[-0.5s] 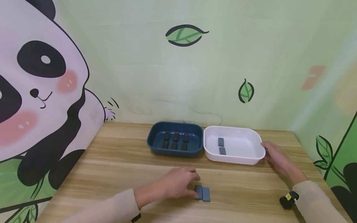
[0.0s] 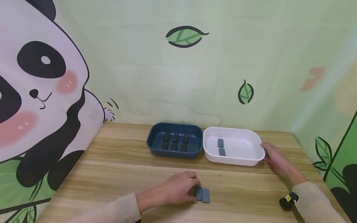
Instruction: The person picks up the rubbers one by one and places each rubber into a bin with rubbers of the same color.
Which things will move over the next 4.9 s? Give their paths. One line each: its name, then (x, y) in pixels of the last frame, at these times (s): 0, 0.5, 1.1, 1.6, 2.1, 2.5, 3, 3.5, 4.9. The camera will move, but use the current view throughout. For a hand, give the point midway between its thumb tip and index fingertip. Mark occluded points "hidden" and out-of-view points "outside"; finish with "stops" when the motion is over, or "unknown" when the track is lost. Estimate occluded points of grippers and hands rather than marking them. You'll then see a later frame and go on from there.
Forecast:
blue-grey rectangular rubber: (199, 194) (200, 183) (221, 153) (231, 138) (233, 139) (232, 142) stops
left hand: (195, 188) (196, 178) (214, 150) (225, 136) (226, 137) (225, 139) (225, 141) (224, 141) (208, 180)

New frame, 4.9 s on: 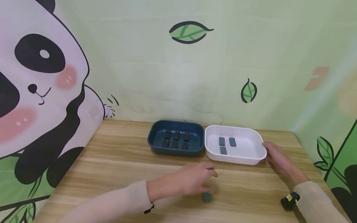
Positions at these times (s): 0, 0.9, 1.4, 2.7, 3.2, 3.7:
blue-grey rectangular rubber: (207, 196) (207, 194) (212, 192) (235, 146) (235, 150) (235, 151)
left hand: (210, 179) (204, 188) (207, 186) (228, 143) (228, 147) (228, 148)

